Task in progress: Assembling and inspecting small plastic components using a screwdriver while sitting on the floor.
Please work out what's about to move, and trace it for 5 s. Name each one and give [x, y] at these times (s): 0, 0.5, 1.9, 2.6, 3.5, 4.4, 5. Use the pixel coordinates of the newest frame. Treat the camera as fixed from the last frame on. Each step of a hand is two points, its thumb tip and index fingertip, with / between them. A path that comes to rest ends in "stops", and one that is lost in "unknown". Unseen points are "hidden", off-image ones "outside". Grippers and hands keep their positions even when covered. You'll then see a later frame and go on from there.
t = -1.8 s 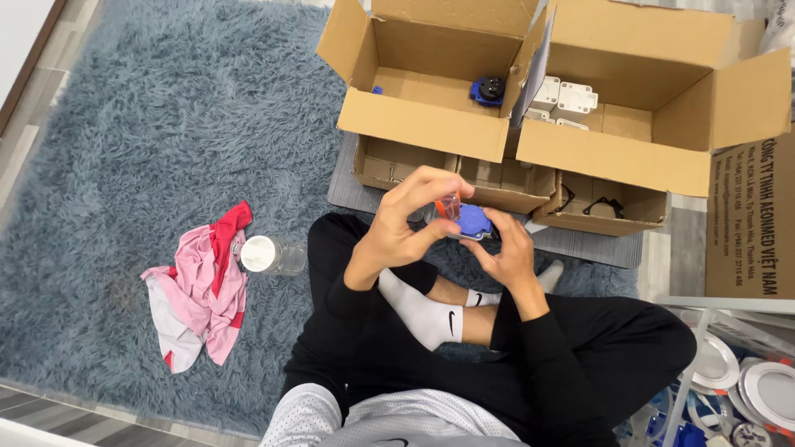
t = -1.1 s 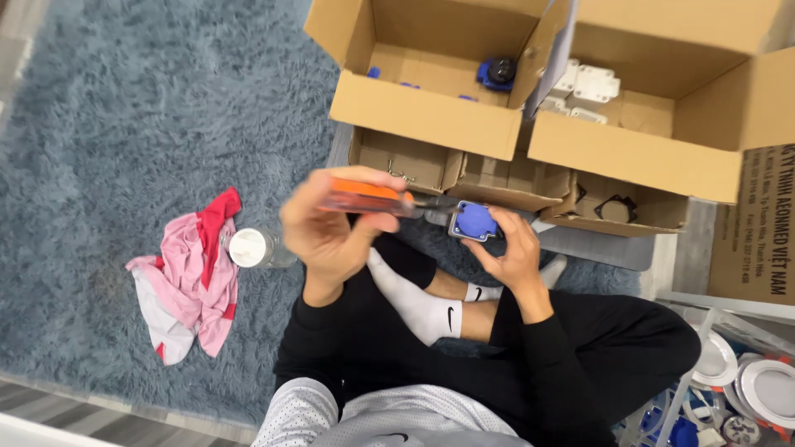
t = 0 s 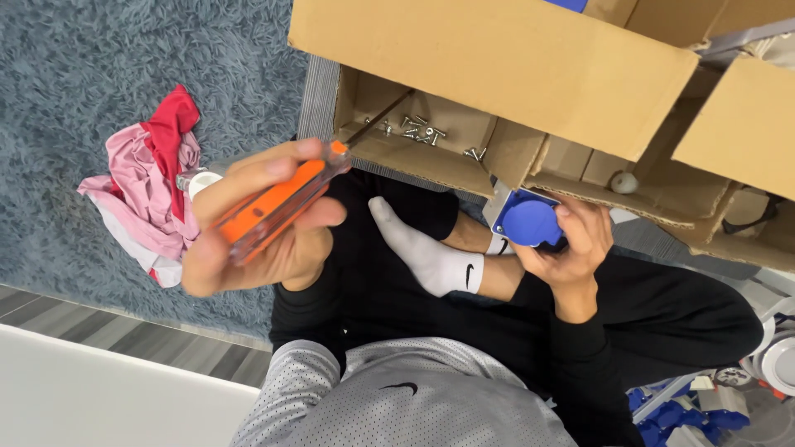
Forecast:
orange-handled screwdriver: [317, 170] [285, 333] [430, 352] [385, 356] [452, 423] outside outside
white socket box with blue lid: [527, 219] [521, 222] [521, 222] [521, 222] [524, 237] [524, 231] [522, 230]
small metal screw: hidden hidden [508, 348] [481, 388] hidden hidden hidden
left hand: [333, 209]/[208, 243] [243, 361]/[89, 437] [419, 342]/[367, 315] [382, 350]/[305, 333] [453, 381]/outside outside outside/[627, 446]
right hand: [508, 225]/[560, 215] [533, 266]/[592, 240] [495, 313]/[497, 305] [527, 274]/[576, 265] [502, 235]/[551, 215] [502, 234]/[551, 204] [502, 233]/[551, 203]

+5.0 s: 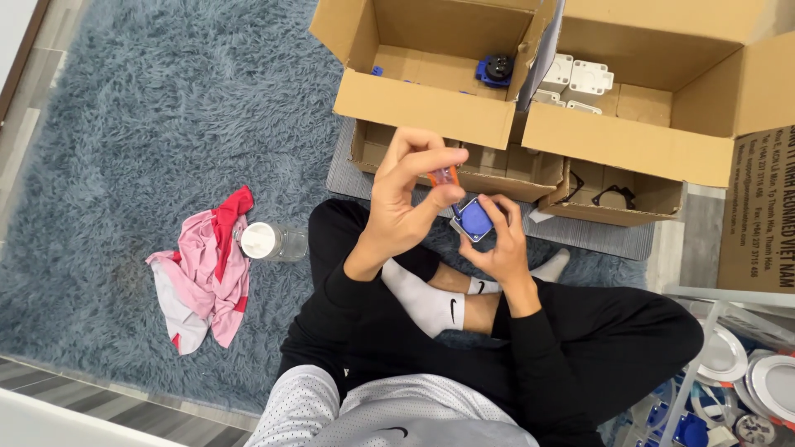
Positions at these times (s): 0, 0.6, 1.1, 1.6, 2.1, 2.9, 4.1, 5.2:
left hand: [459, 189]/[461, 149] [438, 174]/[471, 150] [438, 173]/[473, 157] [434, 176]/[470, 152] [458, 193]/[463, 148] [442, 177]/[471, 151] [452, 187]/[473, 150] [448, 189]/[472, 158]

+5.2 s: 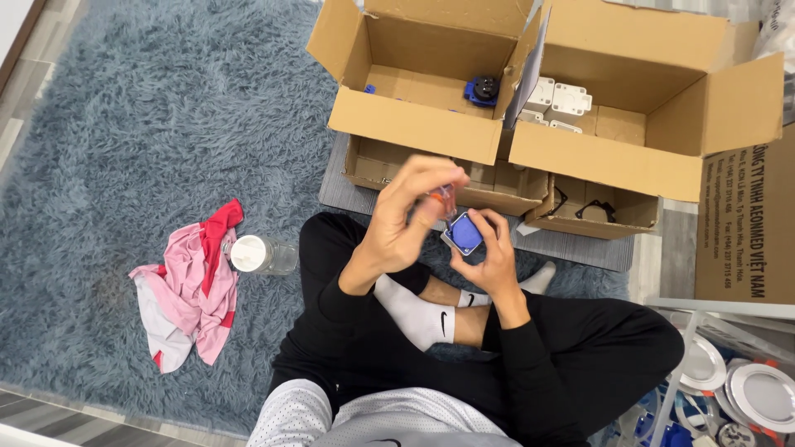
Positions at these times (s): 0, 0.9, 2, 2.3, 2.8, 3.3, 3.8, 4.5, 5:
left hand: [440, 202]/[462, 172] [458, 223]/[466, 178] [438, 202]/[471, 178] [456, 220]/[467, 179] [441, 207]/[469, 181] [442, 208]/[474, 185] [447, 212]/[467, 178] [441, 212]/[468, 182] [452, 229]/[440, 182]

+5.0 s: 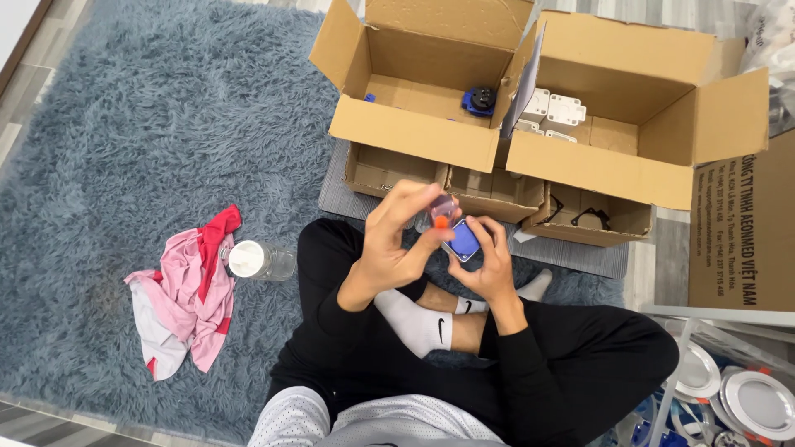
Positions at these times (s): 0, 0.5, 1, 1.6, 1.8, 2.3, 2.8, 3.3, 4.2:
orange-handled screwdriver: [441, 216] [464, 322] [423, 269] stops
white socket box with blue lid: [462, 241] [461, 239] [467, 284] [463, 303] stops
left hand: [452, 233]/[441, 186] [476, 333]/[494, 330] [450, 291]/[463, 277] [462, 302]/[467, 269] [469, 320]/[469, 284] [462, 307]/[470, 279] [465, 324]/[472, 296] [460, 315]/[463, 279] [460, 309]/[470, 288]
right hand: [451, 253]/[469, 218] [450, 253]/[469, 216] [461, 296]/[484, 259] [456, 329]/[485, 274] [479, 320]/[484, 279] [473, 326]/[475, 297] [487, 313]/[481, 289] [471, 326]/[480, 294] [468, 330]/[480, 290]

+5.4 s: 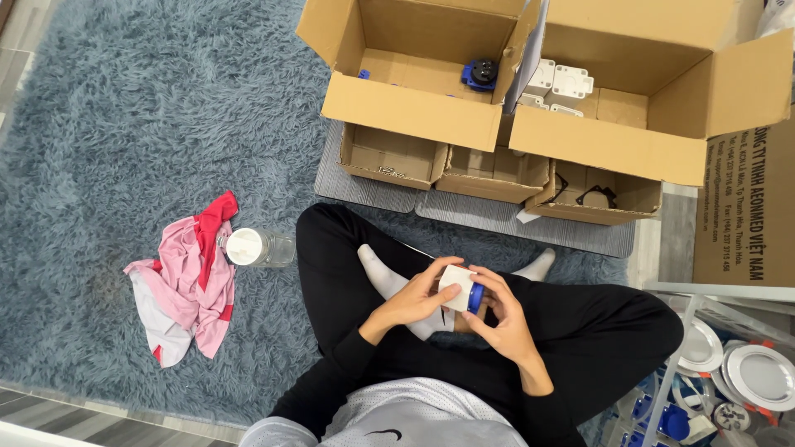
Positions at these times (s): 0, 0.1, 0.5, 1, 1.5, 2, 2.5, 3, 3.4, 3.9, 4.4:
left hand: [458, 288]/[463, 260] [457, 289]/[462, 261] [463, 308]/[463, 269] [456, 292]/[458, 261] [459, 305]/[460, 264] [459, 295]/[464, 269] [463, 315]/[463, 263] [459, 297]/[460, 268] [460, 303]/[461, 264] [459, 310]/[462, 270] [459, 300]/[461, 263]
right hand: [462, 315]/[471, 275] [460, 315]/[472, 273] [478, 291]/[470, 270] [463, 308]/[468, 273] [466, 302]/[475, 264] [463, 312]/[475, 271] [480, 294]/[483, 265] [470, 304]/[480, 263] [476, 295]/[477, 270] [480, 290]/[476, 264] [471, 299]/[477, 271]

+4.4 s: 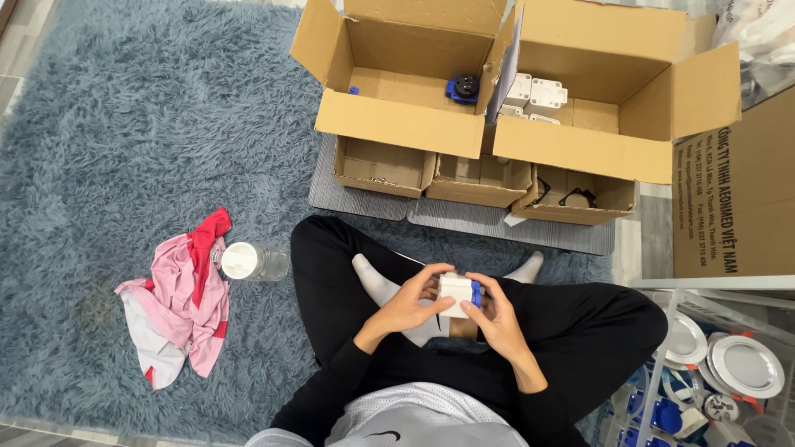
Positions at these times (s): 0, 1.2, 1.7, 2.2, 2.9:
left hand: [452, 303]/[453, 268] [455, 321]/[456, 266] [451, 301]/[454, 272] [453, 315]/[454, 271] [463, 324]/[466, 285]
right hand: [465, 303]/[469, 275] [472, 299]/[475, 269] [456, 318]/[464, 280] [471, 296]/[468, 275] [470, 303]/[471, 275]

